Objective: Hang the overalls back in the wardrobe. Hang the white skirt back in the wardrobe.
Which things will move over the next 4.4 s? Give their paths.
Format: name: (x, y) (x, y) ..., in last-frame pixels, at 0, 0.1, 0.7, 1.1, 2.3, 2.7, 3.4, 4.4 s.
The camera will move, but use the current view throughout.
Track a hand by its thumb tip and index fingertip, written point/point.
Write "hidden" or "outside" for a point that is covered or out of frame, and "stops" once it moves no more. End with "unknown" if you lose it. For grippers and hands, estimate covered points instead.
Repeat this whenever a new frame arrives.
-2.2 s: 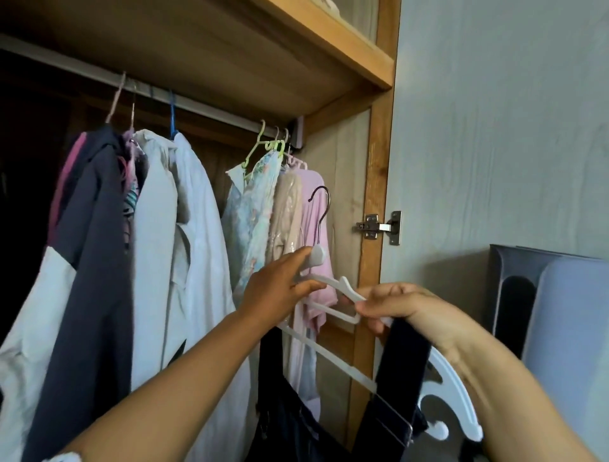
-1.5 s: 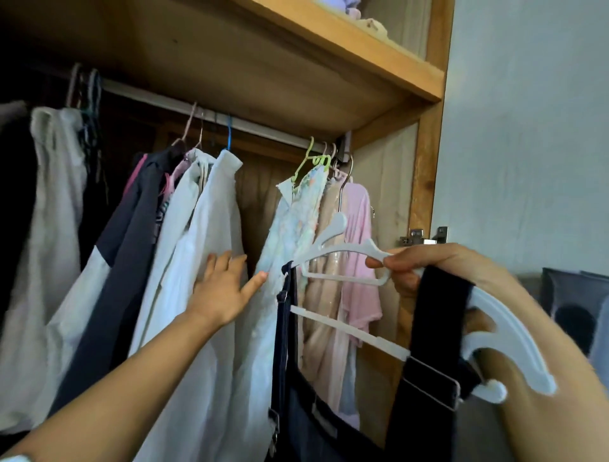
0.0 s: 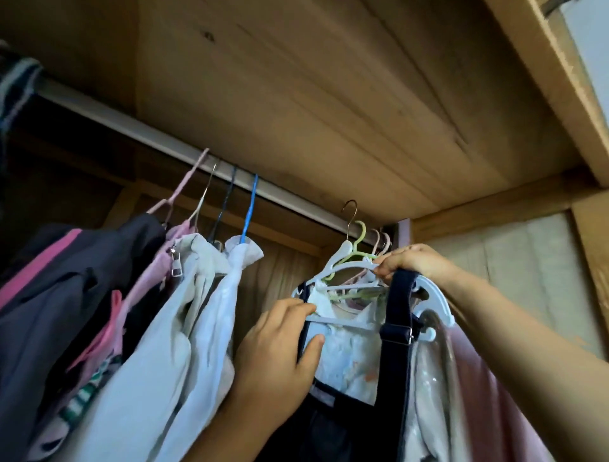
dark denim overalls on hanger: (333, 429) (329, 438) outside outside stops
left hand: (319, 332)/(316, 310) (317, 335)/(313, 314) (345, 381)/(338, 355) outside unknown
right hand: (379, 275)/(376, 272) (372, 287)/(373, 285) (412, 335)/(419, 286) outside/(535, 439) unknown

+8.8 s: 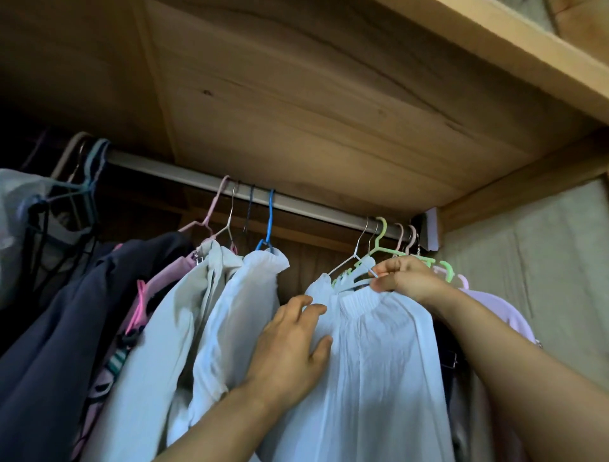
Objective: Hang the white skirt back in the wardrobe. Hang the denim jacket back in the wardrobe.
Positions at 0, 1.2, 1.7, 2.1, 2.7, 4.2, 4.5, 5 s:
white skirt on hanger: (371, 381) outside stops

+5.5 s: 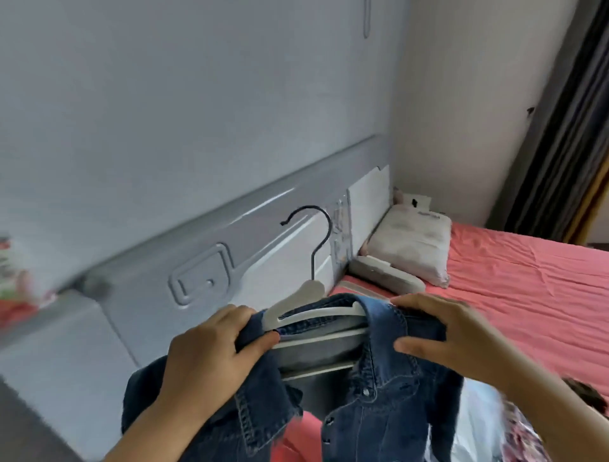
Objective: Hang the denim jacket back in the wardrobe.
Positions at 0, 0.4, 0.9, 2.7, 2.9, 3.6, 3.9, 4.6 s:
blue denim jacket on hanger: (319, 395) outside hidden hidden hidden hidden hidden hidden
left hand: (278, 334)/(260, 332) outside unknown
right hand: (402, 355)/(388, 302) (152, 421)/(186, 368) unknown

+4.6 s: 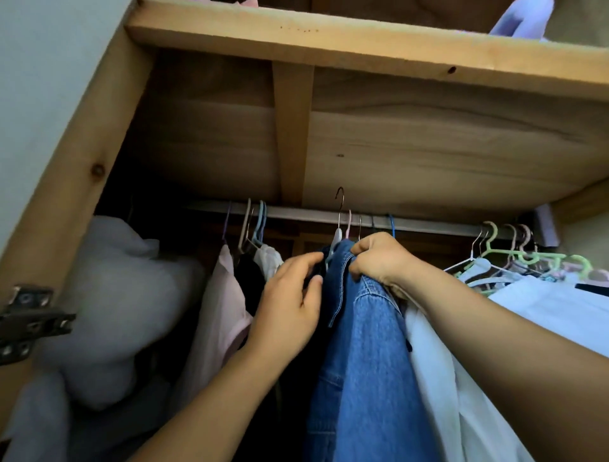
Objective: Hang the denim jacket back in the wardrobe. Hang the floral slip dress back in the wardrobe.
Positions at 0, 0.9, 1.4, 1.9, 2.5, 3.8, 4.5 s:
blue denim jacket on hanger: (362, 367) (383, 418) (383, 418) hidden hidden hidden hidden
left hand: (316, 273)/(323, 249) (346, 366)/(349, 346) unknown
right hand: (352, 278)/(355, 259) (393, 357)/(392, 313) unknown

